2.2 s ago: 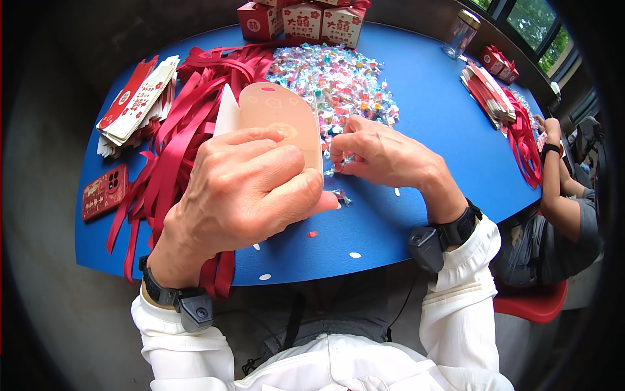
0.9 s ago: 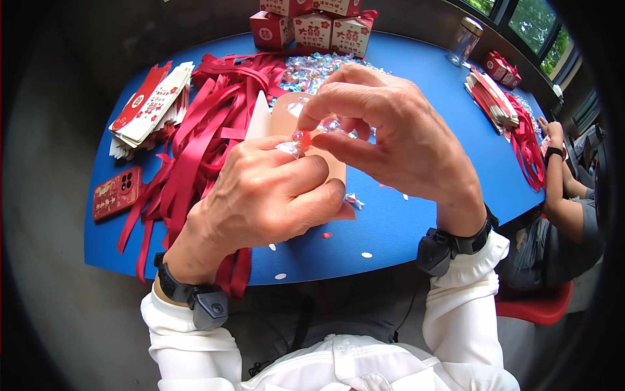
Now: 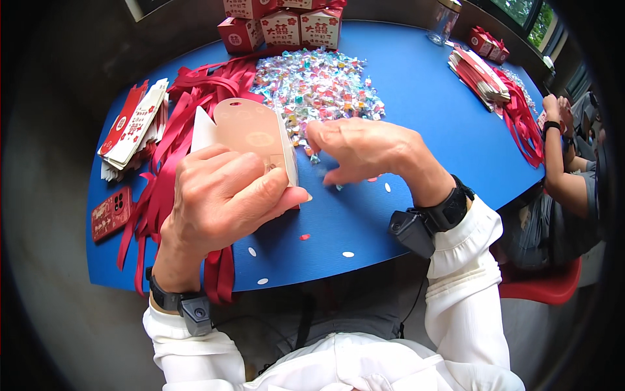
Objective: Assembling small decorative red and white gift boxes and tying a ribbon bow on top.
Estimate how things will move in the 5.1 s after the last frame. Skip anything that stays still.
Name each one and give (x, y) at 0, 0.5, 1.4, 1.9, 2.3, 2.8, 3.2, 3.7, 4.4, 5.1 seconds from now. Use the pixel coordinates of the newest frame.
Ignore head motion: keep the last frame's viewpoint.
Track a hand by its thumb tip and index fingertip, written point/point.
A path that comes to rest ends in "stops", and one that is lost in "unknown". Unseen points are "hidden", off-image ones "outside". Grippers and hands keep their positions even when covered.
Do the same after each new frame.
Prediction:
red and white gift box: (256, 161) (251, 163) (252, 162) (253, 166) (255, 169) (253, 166) (250, 166) (253, 167) (249, 164) (266, 153)
handful of wrapped candies: hidden (321, 149) (322, 159) (326, 132) (261, 137) hidden hidden hidden hidden hidden
small bunch of wrapped candies: hidden hidden hidden (311, 186) (311, 186) (317, 178) (317, 159) (248, 140) hidden hidden
left hand: (298, 198)/(275, 179) (298, 198)/(273, 183) (296, 198)/(276, 182) (298, 200)/(278, 184) (304, 204)/(293, 181) (297, 204)/(274, 182) (304, 201)/(274, 174) (303, 203)/(277, 180) (299, 192)/(273, 170) (272, 162)/(222, 81)
right hand: (329, 179)/(318, 144) (325, 144)/(308, 135) (330, 168)/(310, 159) (329, 137)/(311, 125) (253, 133)/(241, 123) (325, 181)/(314, 161) (321, 161)/(322, 153) (265, 135)/(246, 121) (304, 148)/(298, 127) (321, 136)/(308, 129)

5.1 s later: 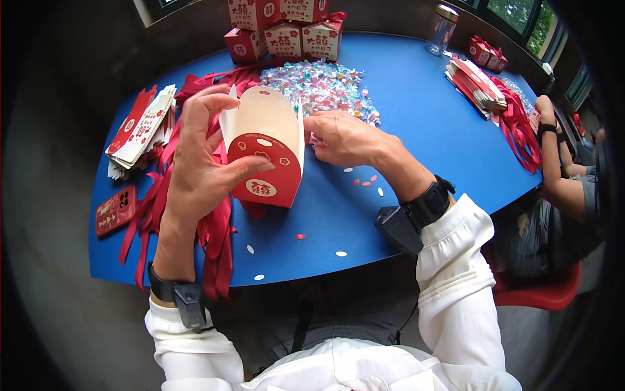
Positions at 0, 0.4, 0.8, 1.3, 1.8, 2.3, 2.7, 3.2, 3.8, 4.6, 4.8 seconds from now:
left hand: (271, 162)/(228, 90) (265, 197)/(215, 93) (275, 200)/(253, 113) (279, 195)/(243, 105) (277, 191)/(236, 108) stops
right hand: (317, 142)/(305, 136) (319, 142)/(306, 136) (318, 118)/(308, 103) (278, 114)/(273, 105) (314, 141)/(316, 131) (282, 110)/(274, 103) (302, 108)/(302, 100) (295, 83)/(295, 69) (305, 145)/(314, 133) (335, 138)/(342, 132) (337, 127)/(346, 124)

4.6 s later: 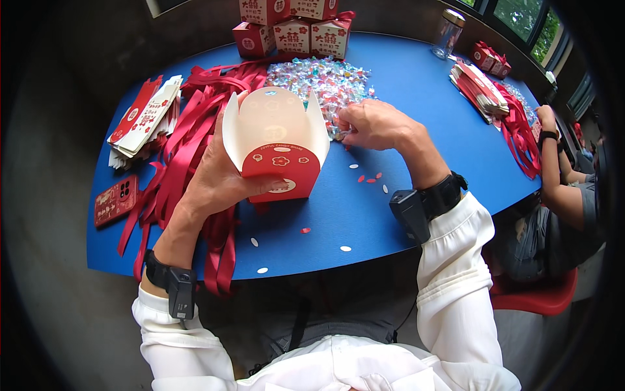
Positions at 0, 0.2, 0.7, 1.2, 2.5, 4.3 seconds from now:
handful of wrapped candies: (341, 133) (345, 125) (297, 102) (290, 113) hidden hidden
right hand: (342, 134)/(348, 129) (344, 123)/(353, 121) (302, 105)/(305, 93) (306, 110)/(311, 101) (288, 129)/(300, 126) (340, 122)/(342, 113)

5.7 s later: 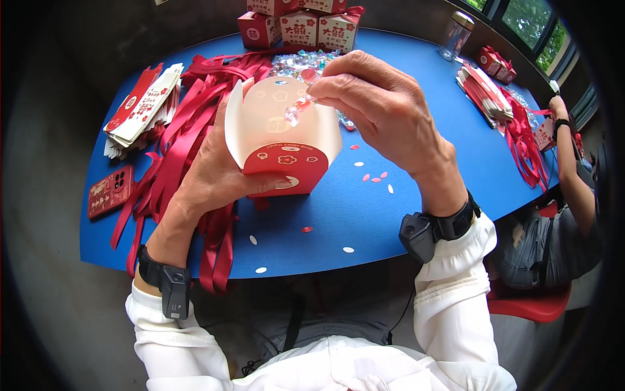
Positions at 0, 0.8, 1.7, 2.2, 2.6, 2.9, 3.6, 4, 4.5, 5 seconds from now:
handful of wrapped candies: hidden hidden hidden hidden hidden hidden (383, 111) (381, 111) (374, 108) (321, 86)
right hand: (320, 102)/(314, 89) (311, 107)/(304, 83) (335, 76)/(332, 66) (385, 125)/(382, 121) (383, 119)/(382, 115) (384, 127)/(385, 120) (386, 111)/(389, 100) (377, 115)/(375, 99) (363, 111)/(371, 114) (306, 99)/(306, 78)

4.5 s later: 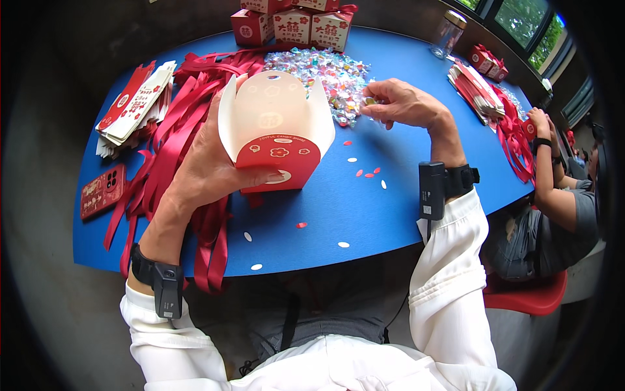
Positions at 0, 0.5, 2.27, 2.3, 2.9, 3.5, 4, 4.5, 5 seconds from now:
handful of wrapped candies: (369, 103) (321, 80) hidden hidden hidden hidden hidden hidden hidden
clear wrapped candy: hidden hidden (340, 117) (340, 117) (333, 58) hidden hidden hidden hidden
left hand: (280, 177)/(243, 78) (284, 181)/(249, 79) (281, 180)/(244, 80) (280, 180)/(243, 80) (287, 180)/(251, 78) (292, 181)/(242, 65) (278, 185)/(272, 98) (282, 183)/(271, 117) (283, 195)/(273, 124)
right hand: (359, 106)/(366, 109) (306, 92)/(306, 72) (343, 115)/(348, 108) (344, 122)/(350, 114) (326, 69)/(327, 66) (298, 136)/(300, 86) (295, 169)/(282, 118) (309, 164)/(292, 121) (314, 143)/(314, 131)

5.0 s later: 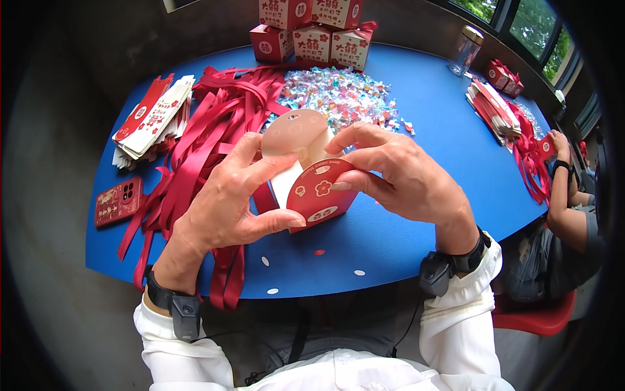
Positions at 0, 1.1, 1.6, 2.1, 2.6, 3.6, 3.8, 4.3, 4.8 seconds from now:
red and white gift box: (306, 176) (326, 180) (331, 178) stops
left hand: (302, 229)/(295, 156) (309, 199)/(309, 130) (318, 195)/(319, 138) (322, 197)/(320, 148) (332, 214)/(338, 175) (328, 207)/(341, 169) (328, 212)/(341, 167) (194, 128)/(181, 115) (224, 61)/(223, 60)
right hand: (335, 180)/(336, 165) (344, 147)/(327, 128) (345, 136)/(321, 104) (341, 144)/(315, 117) (340, 149)/(315, 120) (336, 211)/(318, 128) (338, 211)/(318, 129) (372, 147)/(334, 87) (412, 117)/(366, 103)

